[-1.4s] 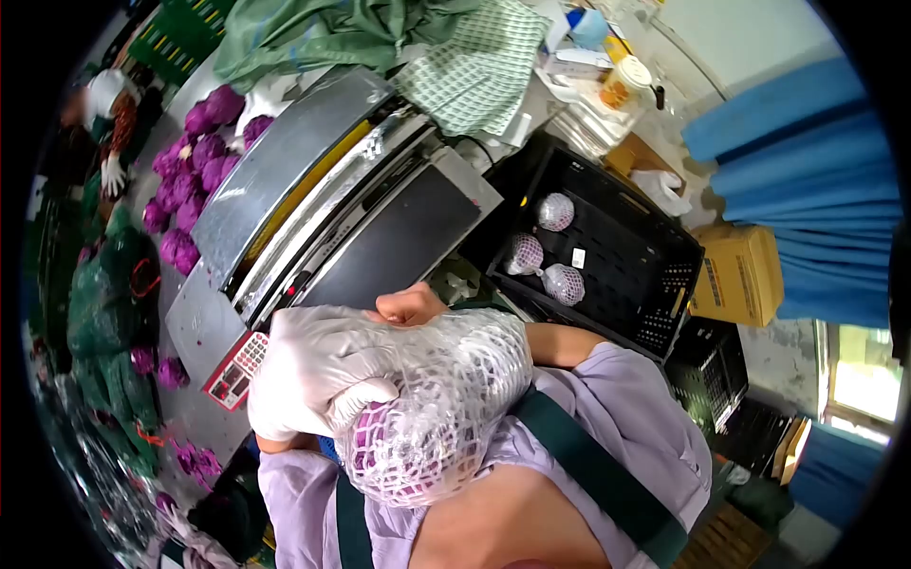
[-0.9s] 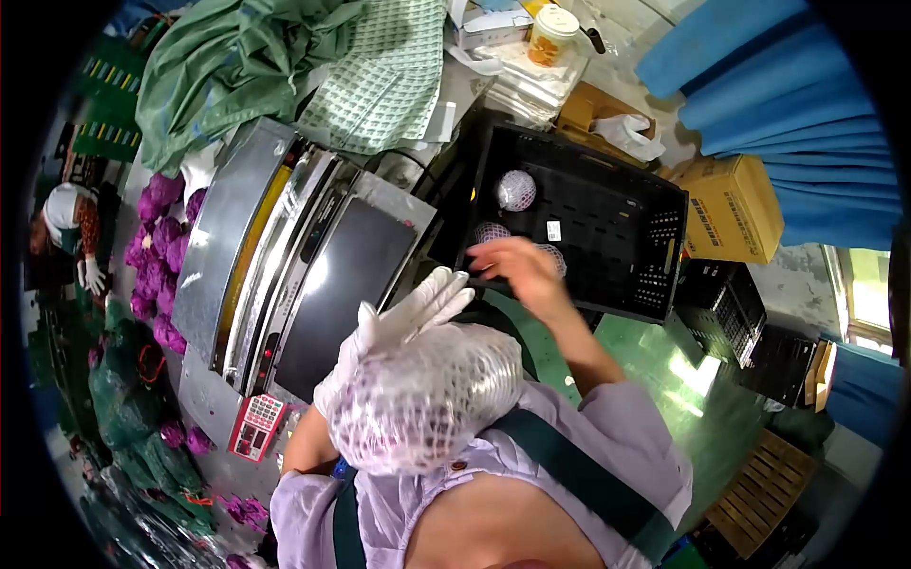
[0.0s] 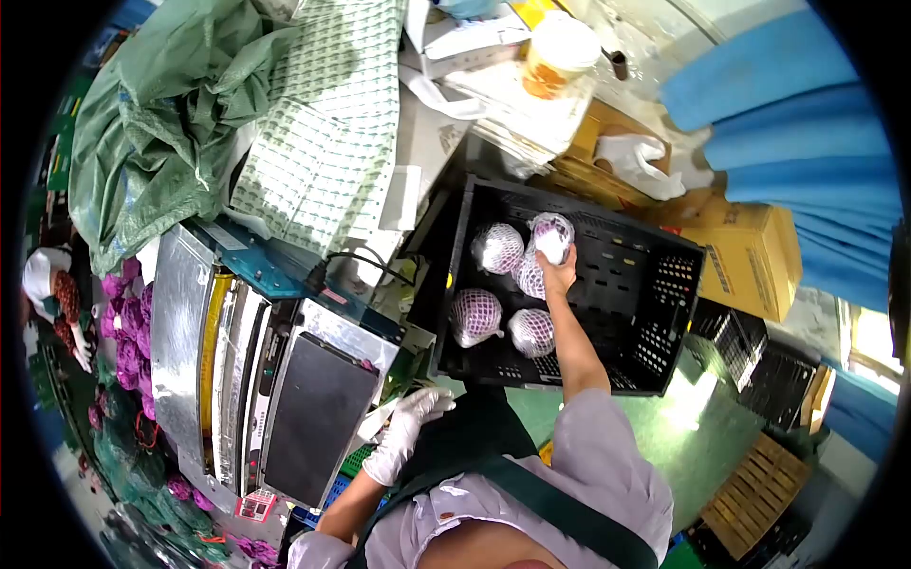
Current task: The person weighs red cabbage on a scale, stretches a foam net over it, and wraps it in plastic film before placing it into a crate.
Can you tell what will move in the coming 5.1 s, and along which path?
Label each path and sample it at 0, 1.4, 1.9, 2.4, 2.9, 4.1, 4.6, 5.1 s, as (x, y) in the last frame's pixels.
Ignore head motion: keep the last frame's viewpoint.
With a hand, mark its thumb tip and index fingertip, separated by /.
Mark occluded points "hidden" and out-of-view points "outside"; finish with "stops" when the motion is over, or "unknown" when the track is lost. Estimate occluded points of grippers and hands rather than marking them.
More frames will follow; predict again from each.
larger red cabbage: (204, 501) (204, 501) (200, 495) (204, 479) (219, 480) (204, 503) (203, 513) (203, 513)
smaller red cabbage: hidden (154, 414) (154, 414) (154, 414) (151, 411) (201, 481) (181, 489) (189, 494)
white foam net sleeve: hidden hidden hidden hidden hidden (165, 471) (155, 470) (133, 487)
left hand: (432, 392)/(445, 393) (199, 510)/(198, 515) (191, 495)/(197, 508) (199, 501)/(180, 488) (152, 422)/(143, 418) (195, 504)/(197, 508) (194, 499)/(167, 483) (203, 499)/(174, 478)
right hand: (537, 253)/(572, 245) (291, 472)/(285, 470) (281, 474)/(276, 472) (194, 477)/(188, 471) (200, 248)/(190, 229) (167, 475)/(164, 462) (163, 482)/(158, 466) (155, 507)/(147, 485)

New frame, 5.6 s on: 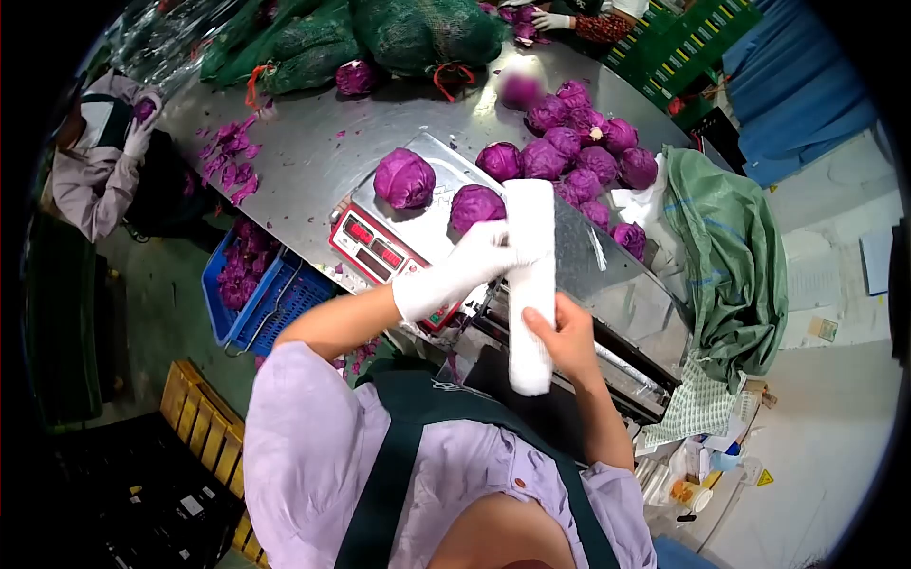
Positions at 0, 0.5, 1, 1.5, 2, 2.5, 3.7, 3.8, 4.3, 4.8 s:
larger red cabbage: (404, 179) (404, 179) (404, 179) (404, 179) (404, 179) (404, 179) (392, 188) (394, 189) (406, 199) (452, 209)
smaller red cabbage: (477, 209) (477, 209) (458, 211) (450, 204) (450, 204) (450, 204) (466, 215) (469, 214) (469, 216) (515, 203)
white foam net sleeve: (531, 284) (521, 341) (660, 401) (615, 380) (516, 336) (406, 255) (425, 197) (427, 199) (435, 203) (484, 207)
left hand: (538, 249)/(541, 245) (536, 265)/(541, 237) (447, 229)/(479, 191) (536, 316)/(540, 297) (479, 297)/(490, 294) (345, 211)/(347, 207) (380, 156)/(396, 152) (395, 163)/(406, 163) (386, 154)/(395, 136) (453, 254)/(447, 180)
right hand: (524, 318)/(533, 306) (626, 281)/(626, 279) (621, 299)/(611, 295) (571, 291)/(574, 288) (530, 305)/(532, 304) (470, 277)/(480, 286) (491, 189)/(469, 183) (488, 183)/(467, 179) (494, 162)/(505, 167) (517, 205)/(533, 177)

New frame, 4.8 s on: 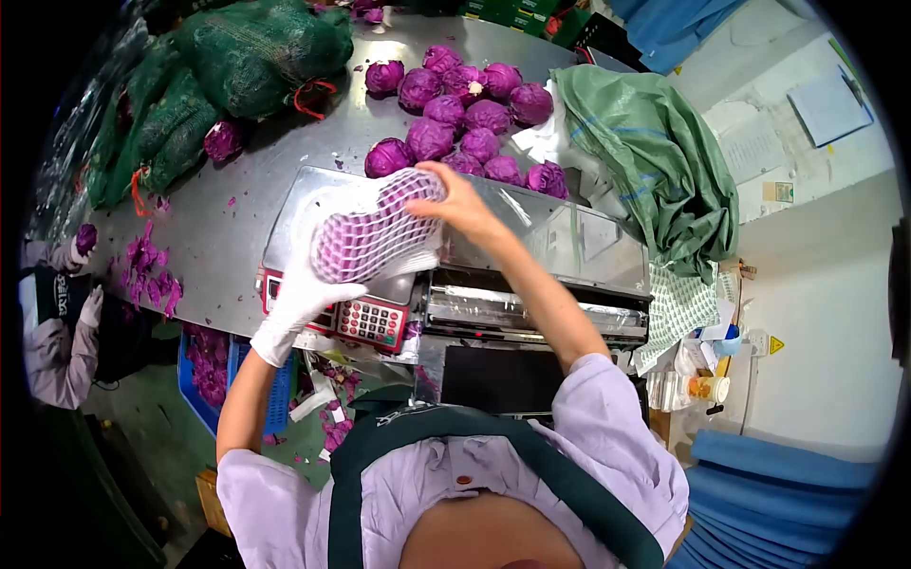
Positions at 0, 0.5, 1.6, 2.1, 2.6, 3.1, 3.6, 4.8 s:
larger red cabbage: (346, 248) (576, 252) (585, 260) stops
smaller red cabbage: (408, 206) (573, 202) (581, 209) stops
white foam net sleeve: (377, 229) (579, 229) stops
clear plastic film sheet: hidden hidden (570, 324) (609, 321) (571, 310) (561, 305) (588, 309) (617, 326)
left hand: (366, 293)/(332, 218) (579, 283)/(549, 236) (481, 320)/(481, 326) (537, 320)/(522, 334) (546, 305)/(561, 283) (514, 292)/(531, 281) (560, 297)/(542, 304) (580, 305)/(566, 311)
right hand: (408, 211)/(417, 171) (584, 194)/(559, 175) (635, 340)/(631, 337) (676, 316)/(672, 316) (596, 315)/(599, 304) (596, 302)/(600, 301) (631, 302)/(624, 303) (678, 342)/(676, 340)

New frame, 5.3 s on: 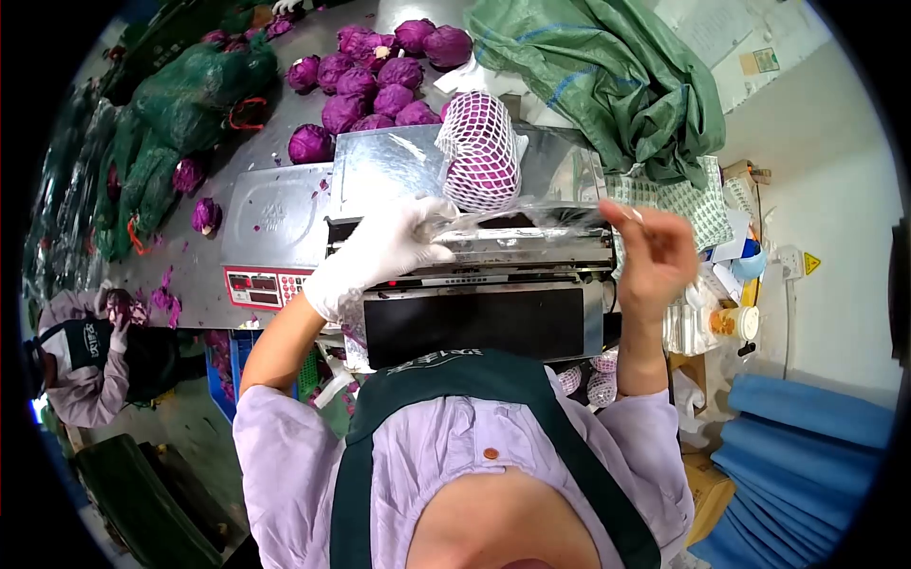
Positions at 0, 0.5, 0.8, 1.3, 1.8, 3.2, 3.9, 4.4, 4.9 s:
larger red cabbage: (481, 178) (481, 178) (481, 178) (480, 178) (486, 173) (461, 168) (454, 168) (473, 195) (449, 390)
smaller red cabbage: (475, 124) (475, 124) (475, 124) (481, 125) (480, 118) (468, 119) (460, 112) (475, 108) (459, 214)
white foam net sleeve: (478, 151) (478, 151) (478, 151) (482, 152) (483, 146) (465, 148) (458, 138) (475, 147) (455, 387)
clear plastic film sheet: (520, 223) (553, 157) (486, 108) (461, 163) (507, 144) (466, 153) (460, 143) (477, 153) (462, 355)
left hand: (454, 244)/(448, 233) (402, 165)/(401, 145) (428, 31)/(422, 34) (409, 145)/(418, 152) (477, 225)/(480, 142) (470, 97)/(434, 83) (444, 211)/(414, 110) (453, 205)/(442, 144) (442, 361)/(427, 382)
right hand: (619, 224)/(640, 218) (780, 160)/(794, 148) (538, 29)/(544, 25) (516, 196)/(517, 122) (544, 100)/(545, 102) (489, 168)/(477, 176) (464, 156)/(491, 87) (475, 157)/(506, 94) (475, 368)/(456, 396)

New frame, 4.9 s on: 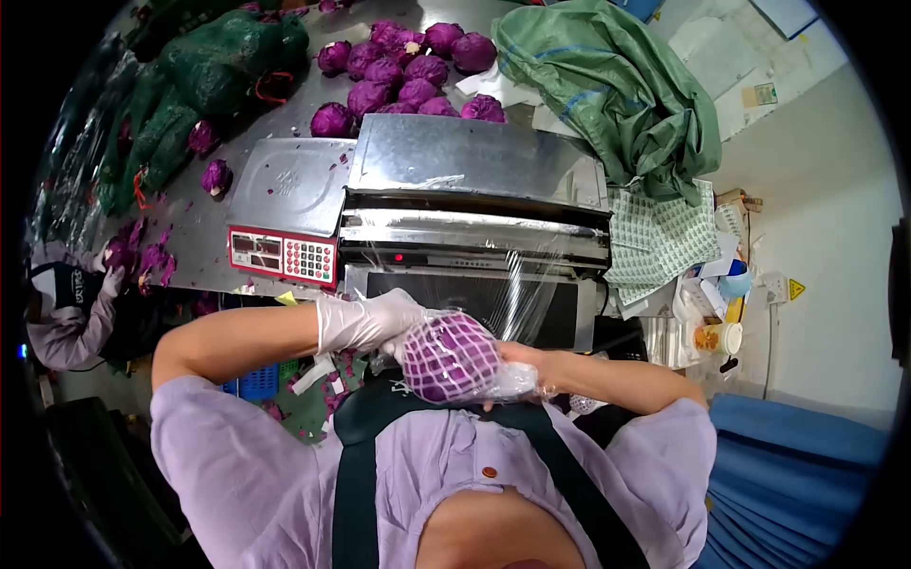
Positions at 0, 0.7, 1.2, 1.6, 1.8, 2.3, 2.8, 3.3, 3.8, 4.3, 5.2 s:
larger red cabbage: (448, 358) (445, 356) (439, 359) (419, 359) (421, 358) (429, 378) (462, 173) (483, 114) (492, 116) stops
smaller red cabbage: (478, 194) (446, 300) (437, 302) (421, 300) (423, 298) (456, 333) (469, 228) (480, 165) (493, 162) stops
white foam net sleeve: (453, 358) (445, 330) (439, 331) (423, 330) (425, 328) (450, 348) (471, 207) (483, 137) (493, 139) stops
clear plastic film sheet: (463, 327) (453, 330) (442, 331) (427, 332) (429, 330) (450, 348) (472, 206) (483, 135) (495, 139) (495, 139) hidden
clear plastic film sheet: hidden hidden hidden hidden hidden hidden hidden hidden (481, 219) (470, 219) (499, 151)
left hand: (446, 326)/(428, 346) (406, 303)/(417, 335) (369, 302)/(360, 316) (376, 302)/(365, 317) (398, 316)/(388, 322) (423, 325)/(439, 324) (454, 180)/(474, 127) (445, 137)/(467, 88) (391, 217)/(417, 206) (388, 219)/(397, 215) (454, 127)/(442, 103)
right hand: (475, 341)/(454, 367) (500, 332)/(509, 344) (536, 294)/(541, 315) (481, 315)/(482, 314) (471, 319)/(471, 316) (462, 351)/(458, 325) (488, 210)/(482, 177) (521, 133)/(513, 123) (560, 230)/(543, 221) (550, 213)/(544, 212) (538, 130)/(544, 110)

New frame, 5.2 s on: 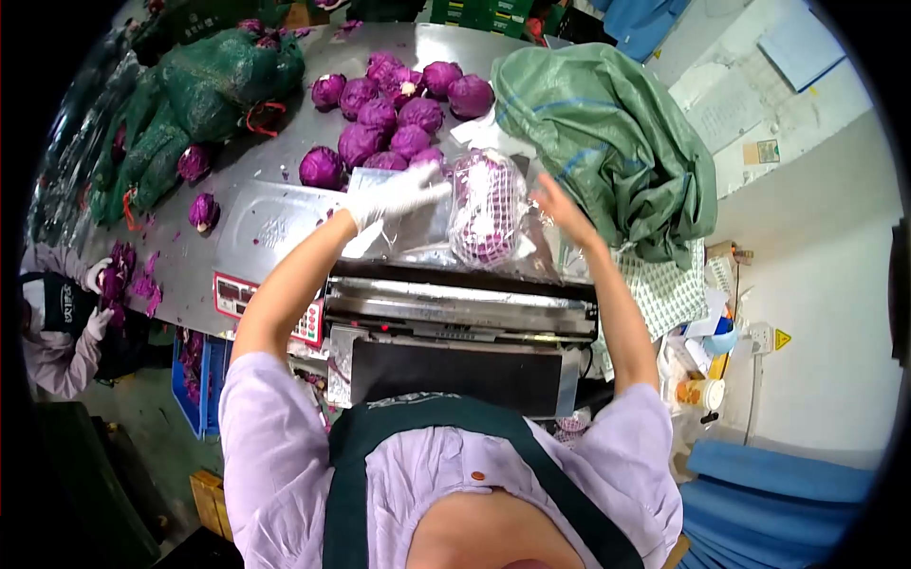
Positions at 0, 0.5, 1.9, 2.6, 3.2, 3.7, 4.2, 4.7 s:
larger red cabbage: (484, 179) (484, 195) (469, 340) (446, 433) (451, 431) (459, 440) (467, 487) (481, 505)
smaller red cabbage: (484, 232) (485, 242) (484, 257) (450, 388) (453, 383) (485, 382) (404, 475) (434, 500)
white foam net sleeve: (484, 208) (485, 222) (478, 298) (448, 410) (451, 406) (471, 411) (425, 478) (444, 500)
clear plastic film sheet: (491, 220) (485, 228) (475, 301) (442, 411) (437, 405) (473, 414) (478, 457) (461, 503)
left hand: (447, 195)/(436, 162) (475, 287)/(457, 212) (448, 387)/(466, 299) (438, 353)/(440, 378) (379, 372)/(366, 379) (448, 378)/(469, 380) (453, 413)/(469, 418) (497, 451)/(509, 464)
right hand: (533, 201)/(541, 174) (497, 281)/(522, 207) (479, 386)/(512, 311) (484, 372)/(467, 391) (511, 375)/(520, 390) (498, 390)/(508, 384) (506, 360)/(503, 374) (417, 446)/(417, 439)

